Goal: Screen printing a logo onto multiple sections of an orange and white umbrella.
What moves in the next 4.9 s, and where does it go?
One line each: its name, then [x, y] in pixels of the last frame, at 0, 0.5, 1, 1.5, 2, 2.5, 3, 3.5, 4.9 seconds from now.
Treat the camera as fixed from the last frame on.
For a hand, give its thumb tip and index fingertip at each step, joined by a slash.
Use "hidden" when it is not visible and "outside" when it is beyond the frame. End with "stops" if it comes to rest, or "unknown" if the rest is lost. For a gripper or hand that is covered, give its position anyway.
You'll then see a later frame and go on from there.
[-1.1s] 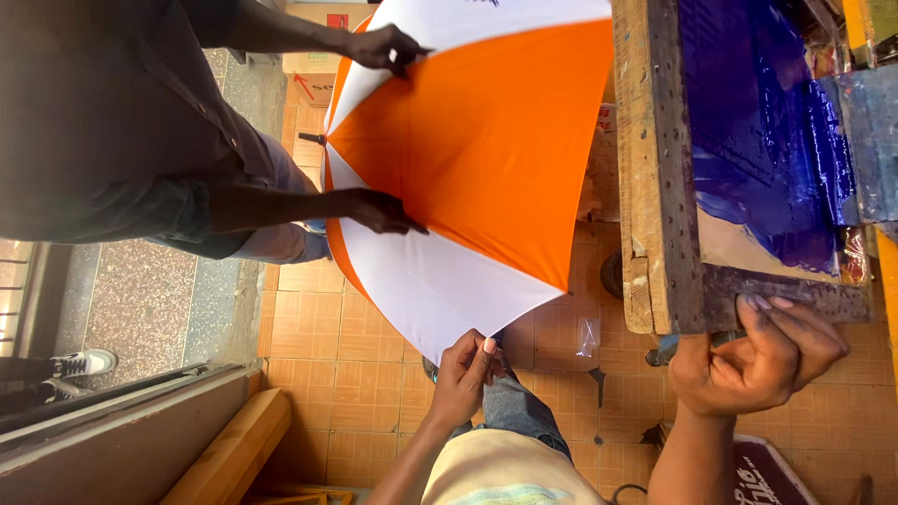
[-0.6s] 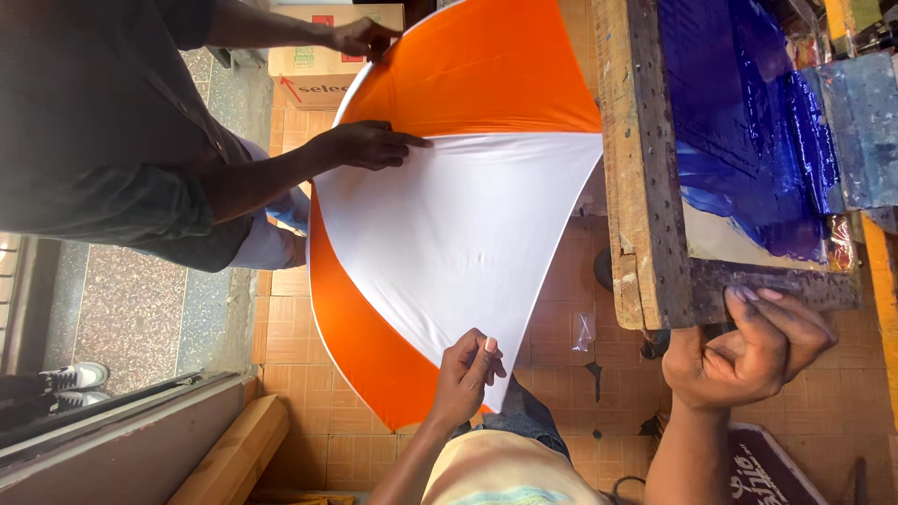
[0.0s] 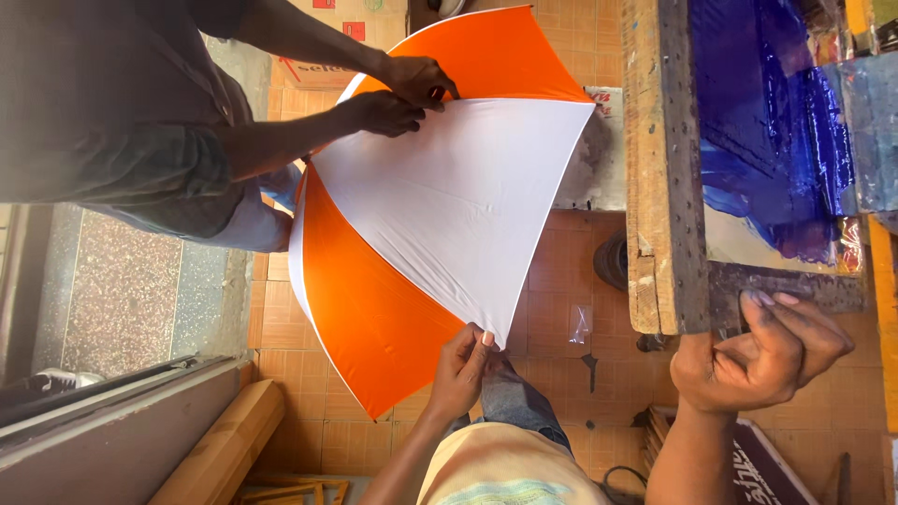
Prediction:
orange and white umbrella: [435, 210] [438, 191] [448, 169] [441, 211] [441, 190] stops
wooden printing screen with blue ink: [758, 140] [776, 137] [760, 142] [752, 139] [739, 140] [760, 137] [746, 126] [623, 147] [584, 170]
ink-stained gray squeegee: [867, 137] [867, 137] [867, 137] [867, 137] [867, 137] [867, 137] [867, 137] [867, 137] [525, 77]
left hand: [489, 336]/[494, 355] [497, 327]/[496, 351] [493, 327]/[494, 349] [492, 326]/[495, 347] [484, 325]/[487, 346] [487, 321]/[489, 342] [487, 314]/[489, 336] [456, 261]/[470, 276] [456, 254]/[457, 278]
right hand: [721, 303]/[746, 306] [728, 297]/[758, 304] [725, 306]/[746, 300] [717, 310]/[734, 293] [712, 298]/[728, 287] [722, 292]/[747, 288] [697, 284]/[726, 284] [575, 272]/[577, 279] [557, 106]/[554, 95]

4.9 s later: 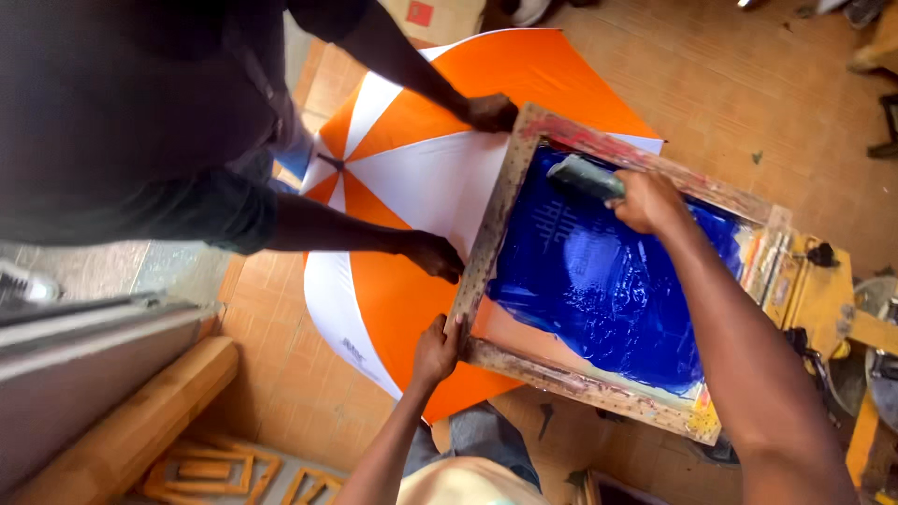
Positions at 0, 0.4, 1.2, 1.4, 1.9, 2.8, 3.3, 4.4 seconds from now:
wooden printing screen with blue ink: [620, 274] [619, 268] [616, 270] [619, 264] [625, 261] [618, 266] [628, 277] outside
ink-stained gray squeegee: [600, 182] [579, 265] [599, 169] [591, 208] [624, 220] [627, 313] [758, 323] hidden
left hand: [459, 314]/[452, 333] [458, 316]/[452, 338] [456, 315]/[451, 339] [456, 315]/[450, 339] [457, 315]/[451, 338] [452, 327]/[445, 348] [449, 334]/[440, 361] [463, 462]/[463, 475]
right hand: [615, 196]/[616, 181] [589, 281]/[574, 255] [602, 187]/[592, 170] [573, 231]/[567, 208] [605, 238]/[593, 216] [627, 325]/[621, 301] [735, 317]/[775, 296] outside

